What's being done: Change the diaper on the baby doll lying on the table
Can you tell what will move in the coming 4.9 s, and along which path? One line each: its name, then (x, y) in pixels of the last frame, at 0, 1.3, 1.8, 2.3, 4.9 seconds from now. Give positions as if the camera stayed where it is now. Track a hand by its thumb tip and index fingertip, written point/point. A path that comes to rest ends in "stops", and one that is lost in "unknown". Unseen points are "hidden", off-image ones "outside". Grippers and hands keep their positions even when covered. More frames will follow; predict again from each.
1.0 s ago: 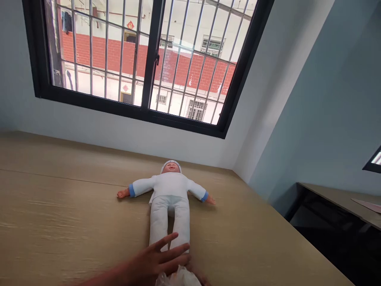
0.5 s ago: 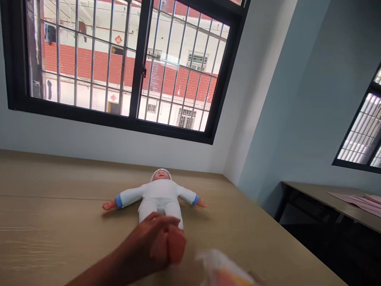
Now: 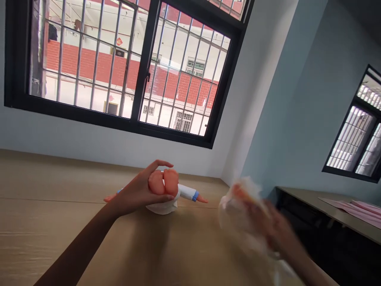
baby doll in white outfit: (162, 197) (169, 207) stops
white diaper with orange print: (245, 218) hidden hidden (170, 261) (168, 203)
left hand: (175, 196)/(171, 167) (188, 265)/(202, 240) outside outside (156, 196)/(152, 202)

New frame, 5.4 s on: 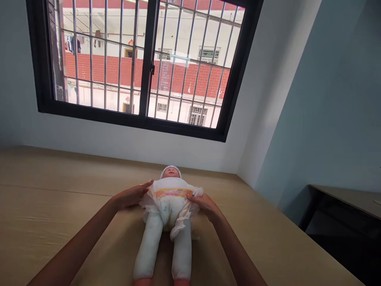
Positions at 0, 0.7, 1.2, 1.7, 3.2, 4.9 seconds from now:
left hand: (156, 185)/(154, 199) (155, 199)/(148, 201) (188, 213)/(190, 215) (188, 233)/(197, 237) (198, 216)/(203, 210) (205, 228)/(202, 218)

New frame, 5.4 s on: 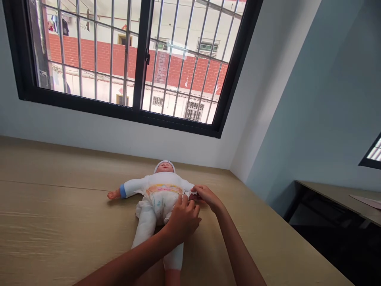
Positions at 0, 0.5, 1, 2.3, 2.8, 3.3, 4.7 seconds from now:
white diaper with orange print: (162, 199) (162, 200) (161, 199) (164, 199) (165, 200) (161, 199) (171, 198)
left hand: (200, 218)/(194, 213) (199, 222)/(193, 219) (200, 223)/(196, 213) (140, 196)/(134, 199) (147, 210)/(147, 210) (147, 210)/(146, 208) (135, 190)/(135, 190)
right hand: (191, 191)/(191, 194) (187, 188)/(189, 193) (179, 187)/(181, 191) (193, 182)/(189, 181) (180, 190)/(178, 187) (167, 212)/(165, 194) (148, 193)/(149, 191)

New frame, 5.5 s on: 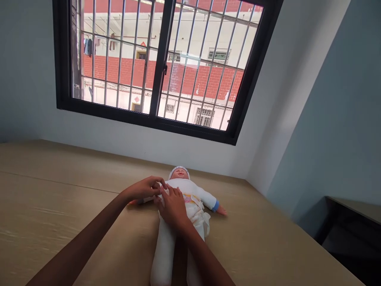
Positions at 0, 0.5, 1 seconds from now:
left hand: (166, 192)/(166, 193) (167, 193)/(170, 191) (175, 199)/(173, 205)
right hand: (157, 201)/(159, 189) (171, 185)/(168, 181) (173, 198)/(171, 186)

